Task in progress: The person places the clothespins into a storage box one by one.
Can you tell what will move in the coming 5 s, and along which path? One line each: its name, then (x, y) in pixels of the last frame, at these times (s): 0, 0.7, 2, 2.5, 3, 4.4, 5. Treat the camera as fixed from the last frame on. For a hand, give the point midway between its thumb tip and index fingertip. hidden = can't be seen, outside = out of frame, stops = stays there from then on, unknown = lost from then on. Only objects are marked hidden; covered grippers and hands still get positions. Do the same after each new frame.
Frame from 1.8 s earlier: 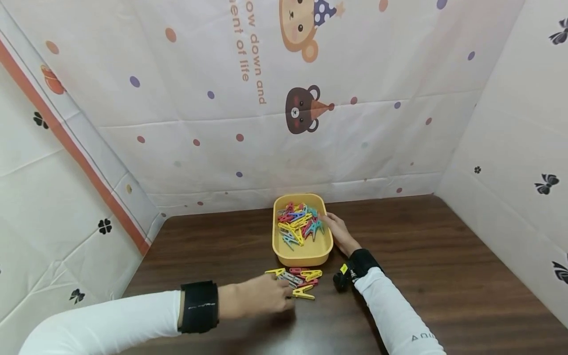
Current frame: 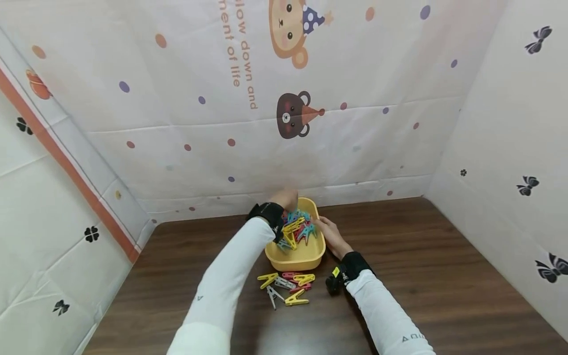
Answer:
yellow clothespin: (267, 279) (267, 279) (267, 279) (267, 279) (267, 279) (269, 284) (244, 227)
left hand: (292, 207) (279, 215) (276, 306) (310, 218) (296, 210) (273, 295) (248, 229)

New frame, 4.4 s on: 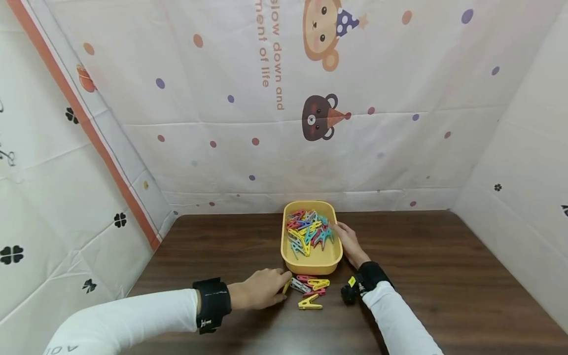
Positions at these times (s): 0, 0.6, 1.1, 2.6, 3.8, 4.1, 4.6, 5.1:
yellow clothespin: (287, 285) (265, 226) hidden hidden hidden hidden hidden hidden
left hand: (289, 296) (267, 228) (319, 195) (321, 311) (312, 220) (310, 223) (321, 296) (312, 326)

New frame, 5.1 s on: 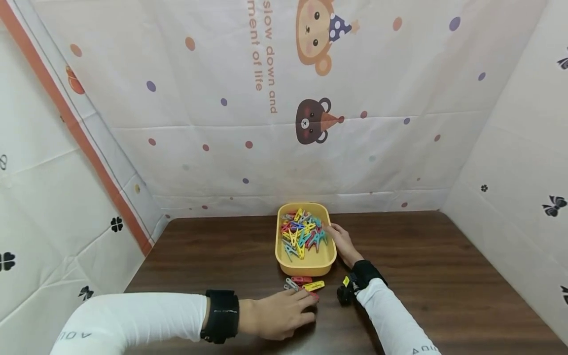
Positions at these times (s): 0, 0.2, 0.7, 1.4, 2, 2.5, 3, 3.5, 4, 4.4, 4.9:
red clothespin: (313, 295) (314, 297) (317, 264) (320, 221) hidden hidden hidden hidden hidden hidden hidden
left hand: (309, 329) (311, 322) (316, 316) (328, 230) (304, 219) (303, 314) (284, 321) (286, 321) (310, 220) (313, 205) (307, 217)

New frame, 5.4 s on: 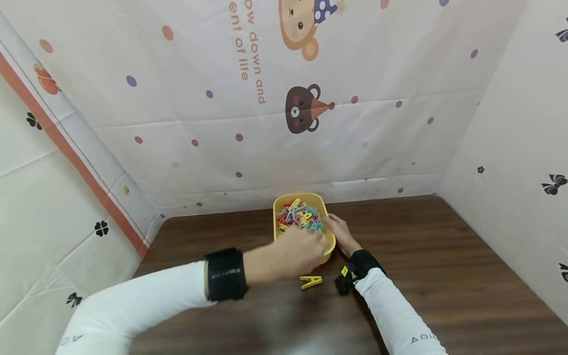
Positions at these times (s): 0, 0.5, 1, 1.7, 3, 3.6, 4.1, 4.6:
left hand: (321, 255) (315, 302) (304, 269) (292, 199) (302, 293) (297, 291) unknown

